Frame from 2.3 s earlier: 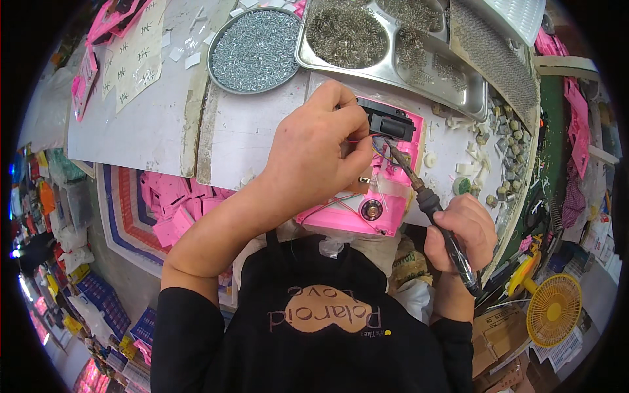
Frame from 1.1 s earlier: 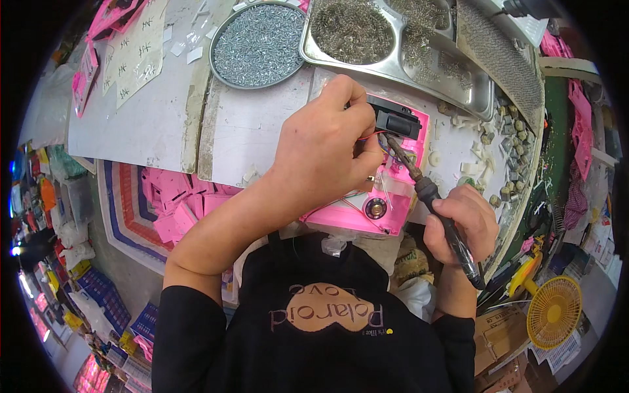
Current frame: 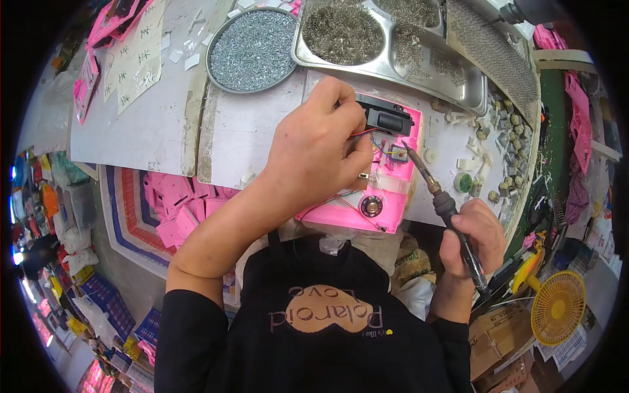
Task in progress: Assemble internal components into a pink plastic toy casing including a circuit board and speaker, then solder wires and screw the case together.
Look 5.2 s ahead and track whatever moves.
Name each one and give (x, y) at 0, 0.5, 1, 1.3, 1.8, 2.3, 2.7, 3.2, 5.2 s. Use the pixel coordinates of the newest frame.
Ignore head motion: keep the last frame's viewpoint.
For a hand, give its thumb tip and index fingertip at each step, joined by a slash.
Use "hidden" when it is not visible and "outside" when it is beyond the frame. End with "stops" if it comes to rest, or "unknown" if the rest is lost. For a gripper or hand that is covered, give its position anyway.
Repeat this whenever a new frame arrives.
soldering iron: (445, 207) (469, 170) (436, 152) (486, 201) (436, 232) (430, 228) (430, 228) (438, 230) (496, 255)
left hand: (358, 138)/(354, 128) (375, 183)/(383, 177) (378, 173)/(377, 167) (375, 187)/(378, 180) (365, 189)/(367, 183) (366, 191)/(366, 185) (366, 192)/(366, 185) (367, 192)/(366, 185) (358, 212)/(377, 207)
right hand: (443, 227)/(460, 217) (422, 206)/(463, 172) (398, 174)/(417, 145) (474, 216)/(491, 203) (440, 246)/(446, 232) (436, 244)/(440, 228) (434, 243)/(438, 228) (441, 246)/(446, 231) (500, 271)/(510, 257)

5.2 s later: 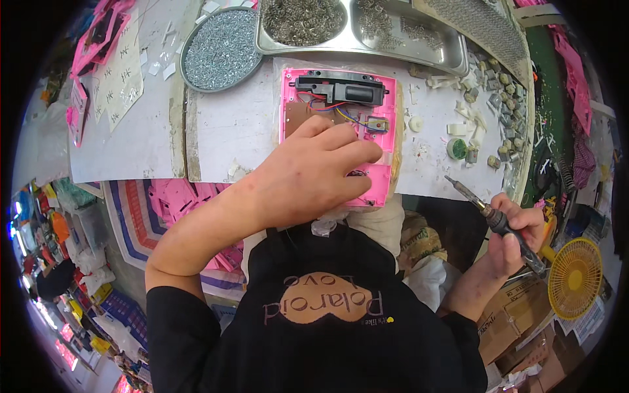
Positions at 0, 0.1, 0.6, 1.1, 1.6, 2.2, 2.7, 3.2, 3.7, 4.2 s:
soldering iron: (498, 222) (499, 224) (561, 244) (565, 200) (567, 184) stops
left hand: (344, 190)/(362, 182) (341, 190)/(361, 182) (326, 191)/(339, 159) (317, 187)/(330, 160) (327, 190)/(342, 161) (331, 193)/(348, 168) (360, 158)/(372, 121) (354, 148)/(366, 126) (354, 130)/(358, 115) (352, 124)/(356, 108)
right hand: (506, 241)/(516, 224) (508, 241)/(517, 226) (563, 256)/(563, 254) (572, 204)/(569, 203) (457, 156)/(461, 141) (393, 129)/(402, 127) (389, 128)/(400, 132) (391, 123)/(408, 129) (369, 168)/(374, 158) (448, 138)/(454, 121)

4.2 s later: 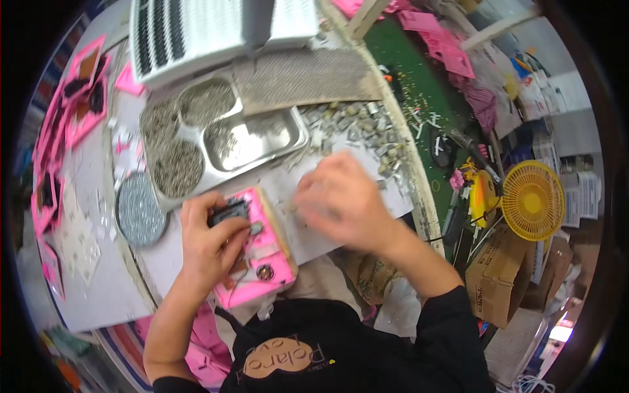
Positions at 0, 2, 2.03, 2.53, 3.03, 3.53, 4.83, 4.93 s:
pink casing cover: hidden (397, 68) (401, 70) (404, 168) (222, 203) (243, 240) (246, 245) (246, 245)
left hand: (245, 232)/(240, 222) (242, 225)/(229, 205) (244, 221)/(230, 200) (257, 239)/(250, 201) (221, 258)/(204, 213) (235, 271)/(191, 232) (140, 212)/(138, 211) (138, 219)/(137, 217)
right hand: (308, 210)/(304, 196) (402, 69)/(395, 51) (404, 70)/(398, 53) (466, 152)/(449, 107) (281, 238)/(281, 175) (286, 255)/(277, 219) (148, 201)/(149, 199) (147, 200)/(147, 197)

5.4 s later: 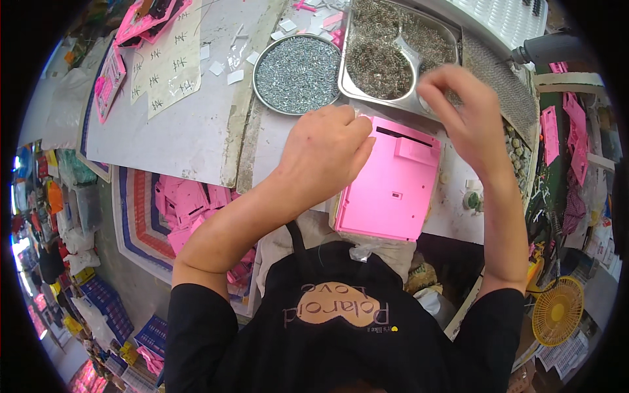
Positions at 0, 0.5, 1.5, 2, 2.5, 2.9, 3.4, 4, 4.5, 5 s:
left hand: (371, 141)/(356, 138) (397, 230)/(394, 236) (409, 185)/(415, 181) (406, 193)/(413, 185) (294, 83)/(291, 80) (283, 71)/(273, 72) (315, 118)/(300, 116) (323, 176)/(315, 180) (339, 199)/(328, 203) (398, 223)/(404, 217)
right hand: (421, 89)/(424, 87) (406, 238)/(419, 229) (429, 137)/(428, 137) (427, 138)/(429, 138) (329, 69)/(333, 65) (296, 55)/(300, 54) (416, 216)/(426, 211) (408, 223)/(428, 220) (553, 160)/(543, 150) unknown

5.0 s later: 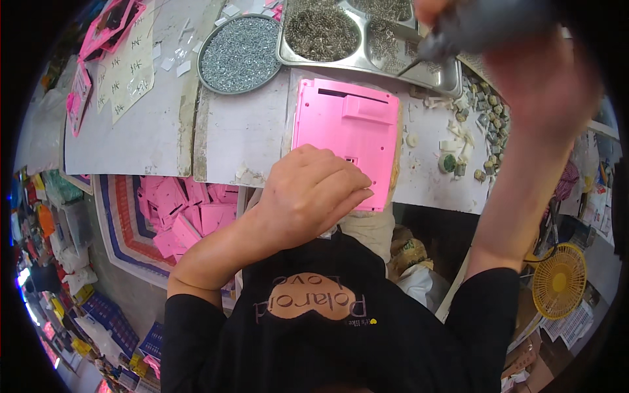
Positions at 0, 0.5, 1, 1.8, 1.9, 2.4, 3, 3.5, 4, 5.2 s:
gray electric screwdriver: hidden (531, 233) (494, 260) (454, 258) (480, 229) (543, 138) (523, 88) (400, 53) (410, 20) (318, 86)
left hand: (360, 192)/(364, 184) (368, 195)/(373, 186) (358, 179)/(359, 170) (359, 180)/(367, 166) (358, 180)/(365, 166) (357, 183)/(357, 177) (359, 177)/(360, 168) (326, 149)/(321, 132) (246, 60)/(239, 62) (307, 161)/(296, 148)

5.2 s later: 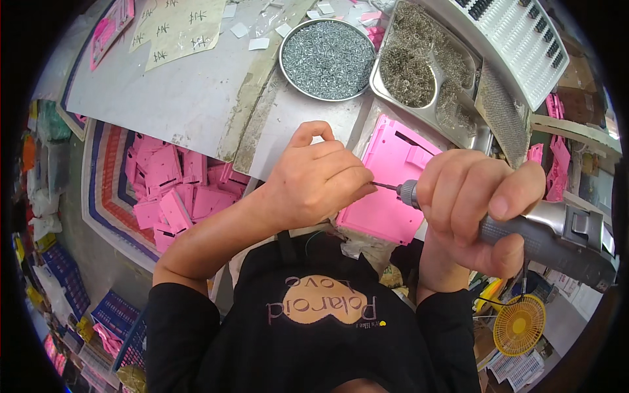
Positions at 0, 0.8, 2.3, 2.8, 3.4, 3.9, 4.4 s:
pink casing cover: (390, 179) (390, 179) (390, 179) (390, 179) (390, 179) (390, 179) (206, 119)
gray electric screwdriver: (531, 232) (513, 266) (474, 294) (418, 317) (531, 247) (507, 274) (560, 286)
left hand: (365, 188)/(367, 177) (362, 209)/(364, 201) (345, 243)/(364, 214) (344, 241)/(384, 193) (397, 204)/(414, 189) (396, 202)/(415, 188) (162, 123)/(147, 114)
right hand: (515, 265)/(502, 205) (490, 294)/(486, 229) (440, 321)/(441, 272) (343, 296)/(363, 270) (509, 228)/(513, 201) (479, 257)/(480, 236) (561, 282)/(567, 258)

